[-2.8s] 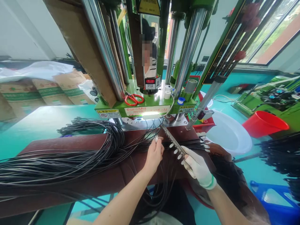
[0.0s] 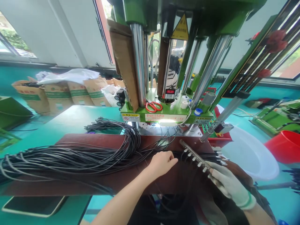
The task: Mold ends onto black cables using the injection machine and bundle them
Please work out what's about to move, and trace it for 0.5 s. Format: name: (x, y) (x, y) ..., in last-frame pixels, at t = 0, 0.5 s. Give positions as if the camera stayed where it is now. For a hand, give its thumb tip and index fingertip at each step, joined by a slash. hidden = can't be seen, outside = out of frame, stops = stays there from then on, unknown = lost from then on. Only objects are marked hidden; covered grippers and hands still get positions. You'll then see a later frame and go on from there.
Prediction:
slotted metal connector holder bar: (197, 157) (174, 139)
bunch of black cables with metal plugs: (185, 178) (177, 160)
left hand: (176, 158)/(173, 162) (163, 156)/(163, 160)
right hand: (209, 168)/(204, 163) (188, 143)/(184, 144)

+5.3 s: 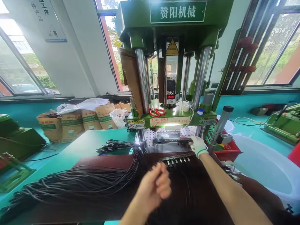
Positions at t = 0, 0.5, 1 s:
slotted metal connector holder bar: (174, 141) (180, 148) (177, 150)
bunch of black cables with molded ends: hidden (112, 145) (120, 144)
left hand: (160, 164)/(161, 172) (110, 140)/(111, 141) (128, 138)/(125, 148)
right hand: (191, 136)/(190, 138) (197, 151)/(193, 147) (192, 157)/(185, 154)

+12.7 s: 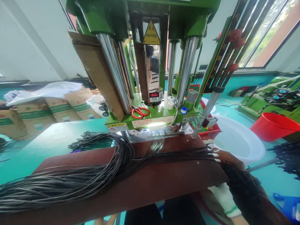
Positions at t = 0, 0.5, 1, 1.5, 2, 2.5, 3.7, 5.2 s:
bunch of black cables with metal plugs: (185, 154) (185, 154) (189, 154) (187, 141) (187, 153) (198, 147) (197, 151) (182, 184)

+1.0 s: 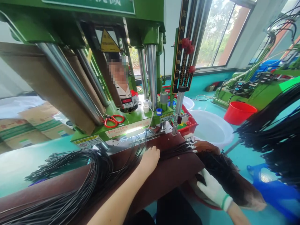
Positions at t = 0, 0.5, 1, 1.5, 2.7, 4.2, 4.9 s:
slotted metal connector holder bar: (146, 139) (146, 139) (146, 139) (146, 139) (146, 139) (146, 139) (160, 146)
bunch of black cables with metal plugs: (172, 151) (168, 140) (167, 151) (177, 142) (177, 147) (167, 182) (153, 192)
left hand: (158, 155)/(157, 155) (156, 151)/(154, 155) (159, 160)/(155, 163) (180, 147)/(175, 150) (179, 148)/(174, 152) (169, 169)/(170, 177) (150, 161)/(150, 167)

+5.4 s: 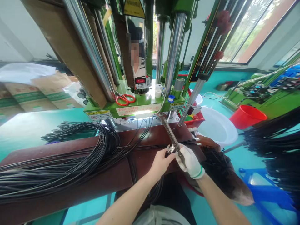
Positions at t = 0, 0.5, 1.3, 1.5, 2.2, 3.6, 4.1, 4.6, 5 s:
slotted metal connector holder bar: (172, 137) (169, 135) (167, 137) (170, 137) (167, 139) (165, 141) (165, 143) (172, 141) (165, 142)
bunch of black cables with metal plugs: (159, 178) (159, 177) (160, 176) (159, 176) (159, 178) (159, 175) (163, 173) (167, 171) (162, 173)
right hand: (180, 145)/(177, 152) (177, 148)/(171, 146) (176, 149)/(171, 142) (177, 148)/(173, 142) (177, 149)/(171, 144) (175, 150)/(170, 144) (170, 160)/(166, 148) (178, 153)/(171, 147) (176, 152)/(170, 146)

